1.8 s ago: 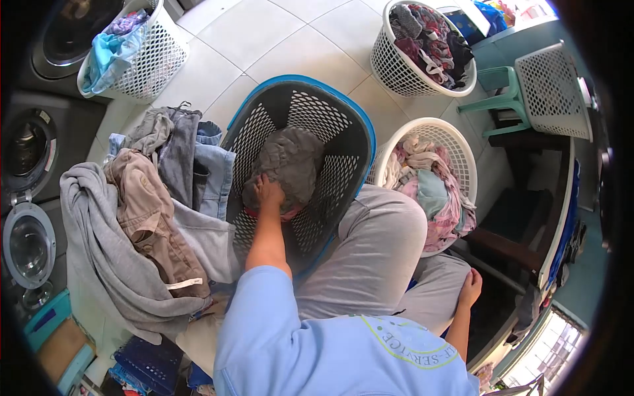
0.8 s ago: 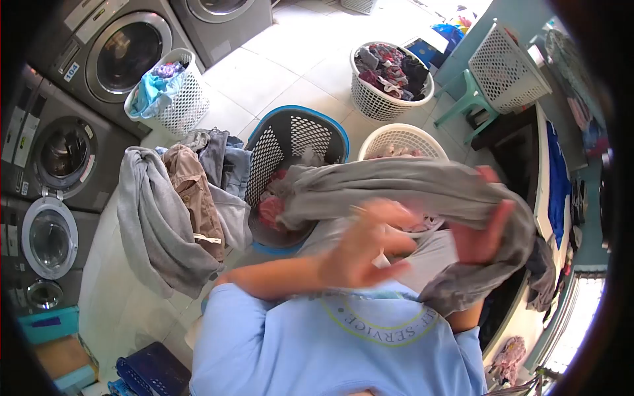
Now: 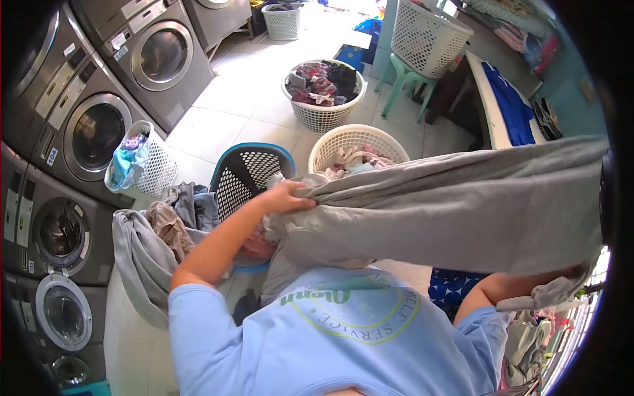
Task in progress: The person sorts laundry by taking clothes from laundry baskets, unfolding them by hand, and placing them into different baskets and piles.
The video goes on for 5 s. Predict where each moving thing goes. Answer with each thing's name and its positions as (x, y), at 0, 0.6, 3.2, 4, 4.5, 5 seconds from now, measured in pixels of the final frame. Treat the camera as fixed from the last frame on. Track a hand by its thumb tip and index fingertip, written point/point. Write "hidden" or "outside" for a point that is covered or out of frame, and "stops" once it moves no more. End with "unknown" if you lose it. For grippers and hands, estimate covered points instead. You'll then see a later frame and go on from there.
gray POLO hoodie: (441, 213) (360, 101) (251, 51) (304, 216) (303, 228) (306, 226)
left hand: (309, 203)/(309, 190) (146, 23)/(137, 26) (115, 105)/(121, 93) (230, 236)/(227, 231) (306, 176)/(306, 173) (305, 170)/(301, 170)
right hand: (601, 196)/(597, 174) (585, 121)/(573, 102) unknown

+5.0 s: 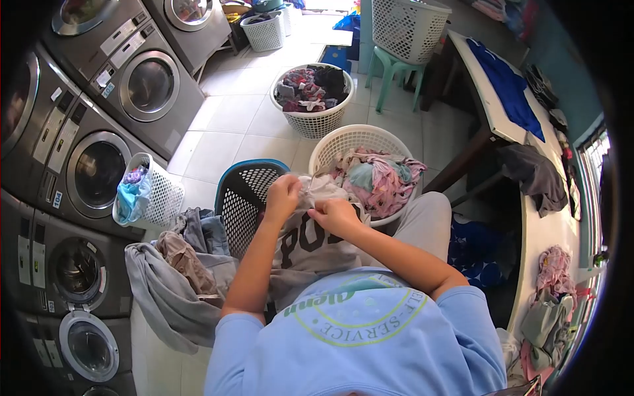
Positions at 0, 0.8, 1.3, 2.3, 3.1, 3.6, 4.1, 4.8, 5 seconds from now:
gray POLO hoodie: (312, 238) (303, 196) (155, 107) (150, 294) (177, 276) stops
salmon pink garment: (272, 251) (272, 251) (272, 251) (272, 251) (272, 251) (278, 242) (286, 242) (276, 235) (271, 217)
red and pastel garment: (267, 220) (267, 220) (267, 220) (267, 220) (267, 220) (267, 220) (267, 220) (268, 224) (255, 210)
light pink patterned garment: hidden hidden hidden hidden (267, 236) (267, 236) (279, 233) (280, 218) (271, 200)
left hand: (301, 184)/(297, 184) (341, 236)/(341, 231) (286, 252)/(270, 226) (108, 272)/(81, 273) (215, 212)/(215, 207) (264, 241)/(262, 235) (282, 243)/(271, 240) (270, 229)/(271, 224) (255, 220)/(257, 211)
right hand: (309, 214)/(320, 216) (304, 229)/(308, 202) (211, 111)/(127, 135) (272, 192)/(272, 194) (286, 199)/(289, 199) (287, 197)/(286, 195) (285, 196)/(282, 194) (291, 193)/(289, 190) (293, 192)/(293, 190)

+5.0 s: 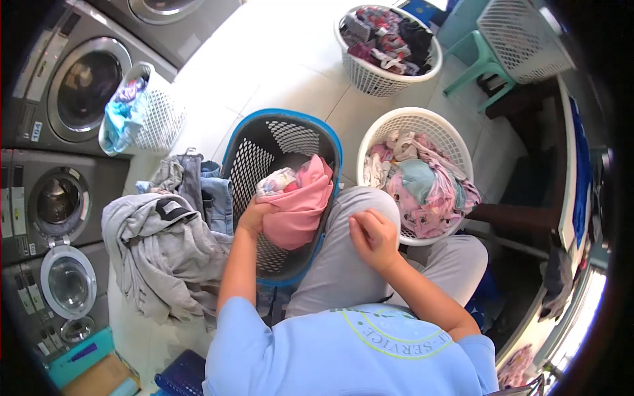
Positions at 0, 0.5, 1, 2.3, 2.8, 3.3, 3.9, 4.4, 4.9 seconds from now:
salmon pink garment: (299, 210) (450, 273) (442, 292) outside (507, 395) stops
red and pastel garment: (276, 183) (377, 233) (349, 241) (344, 231) (418, 241) (453, 191) (397, 250) (485, 155) (485, 155)
light pink patterned garment: (302, 175) (383, 158) (369, 160) (373, 156) stops
black basket with blue rim: (279, 188) (279, 188) (279, 188) (279, 188) (279, 188) (279, 188) (279, 188) (279, 188) (266, 171)
left hand: (276, 209)/(281, 193) (379, 345)/(406, 312) (367, 306)/(381, 289) (384, 286)/(398, 275) (445, 342)/(447, 309) (456, 299)/(458, 273) (402, 285)/(404, 273) (290, 271)/(289, 256) (290, 255)/(290, 238)
right hand: (354, 222)/(355, 221) (465, 284)/(417, 258) (480, 291)/(441, 273) (523, 393)/(526, 391) (505, 357)/(503, 343) (552, 332)/(558, 315) (485, 313)/(484, 300) (468, 262)/(469, 250) (466, 258)/(475, 250)

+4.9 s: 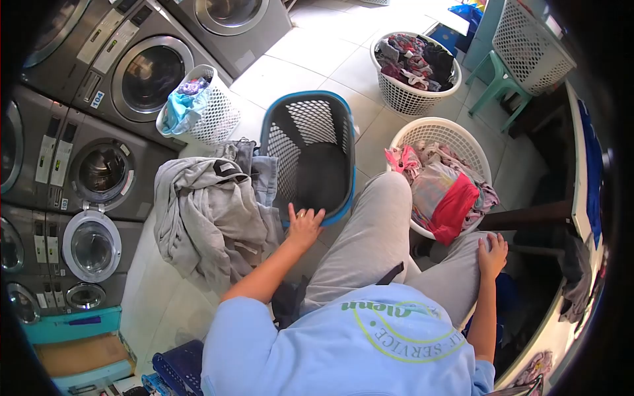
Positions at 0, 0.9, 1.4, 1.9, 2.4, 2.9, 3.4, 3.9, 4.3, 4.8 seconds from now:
gray POLO hoodie: (210, 216) (217, 212) (225, 199) stops
black basket with blue rim: (309, 158) (288, 116) stops
round white laundry basket: (439, 178) (444, 176) (451, 168) (491, 140) (501, 141) stops
white basket of dark clothes: (414, 72) (414, 72) (414, 72) (422, 66) (418, 87) (402, 155) (427, 172) (441, 166) stops
small black garment: hidden (452, 66) (452, 66) (452, 66) (452, 66) (452, 66) (452, 66) (455, 174) (445, 162) (451, 150)
left hand: (322, 228)/(324, 210) (240, 182)/(224, 166) (400, 134)/(403, 118) (416, 93)/(420, 84) (416, 118)/(418, 117) (417, 210)/(417, 209) (446, 200)/(446, 195) (473, 156)/(469, 157) (446, 119)/(445, 123) (450, 92)/(463, 98)
right hand: (482, 242)/(491, 236) (416, 244)/(414, 225) (428, 224)/(414, 216) (471, 181)/(459, 170) (475, 176)/(469, 162) (458, 197)/(459, 189) (468, 196)/(468, 191) (468, 176)/(477, 166) (494, 167)/(496, 155) (501, 146)/(497, 139)

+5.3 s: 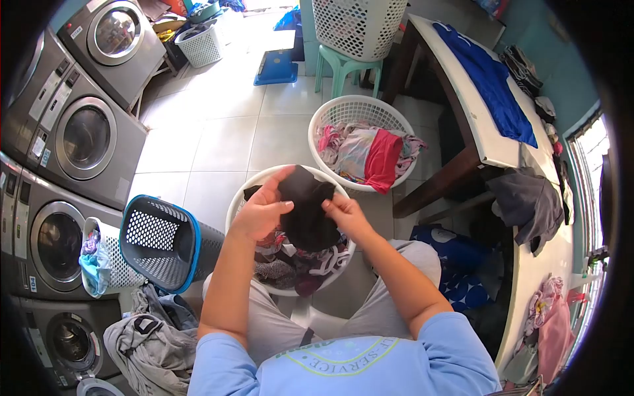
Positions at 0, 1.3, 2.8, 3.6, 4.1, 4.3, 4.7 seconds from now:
small black garment: (308, 210) (324, 147) stops
gray and red floral garment: (271, 242) (286, 227) (317, 204) (330, 250) (373, 147) stops
dark gray garment: hidden hidden hidden (275, 222) (280, 224) (283, 210) (280, 192)
left hand: (284, 196)/(288, 165) (272, 210)/(277, 204) (264, 183)/(275, 185) (267, 218)/(260, 211) (268, 216)/(267, 213) (261, 191)/(269, 188) (222, 175)/(224, 172)
right hand: (324, 201)/(327, 210) (342, 190)/(340, 180) (352, 178)/(331, 176) (339, 216)/(327, 213) (369, 157)/(370, 160) (316, 211)/(321, 186) (331, 178)/(324, 173)

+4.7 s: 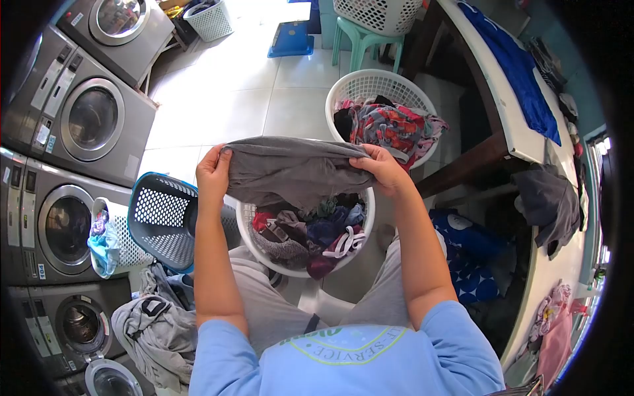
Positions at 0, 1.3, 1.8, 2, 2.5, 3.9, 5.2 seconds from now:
dark gray garment: (295, 170) (314, 172) (336, 181) (339, 191) (289, 188) (392, 122) (392, 122)
dark brown garment with gray band: (282, 231) (282, 231) (282, 231) (282, 231) (282, 231) (282, 231) (303, 199)
left hand: (231, 151)/(234, 147) (220, 146)/(239, 143) (275, 193)/(270, 176) (291, 180)/(301, 179) (239, 150)/(246, 150) (277, 215)/(270, 219) (283, 189)/(285, 178)
right hand: (352, 157)/(344, 150) (379, 146)/(365, 149) (350, 169)/(335, 156) (345, 170)/(332, 159) (324, 213)/(315, 217) (327, 228)/(317, 195) (332, 224)/(323, 207)

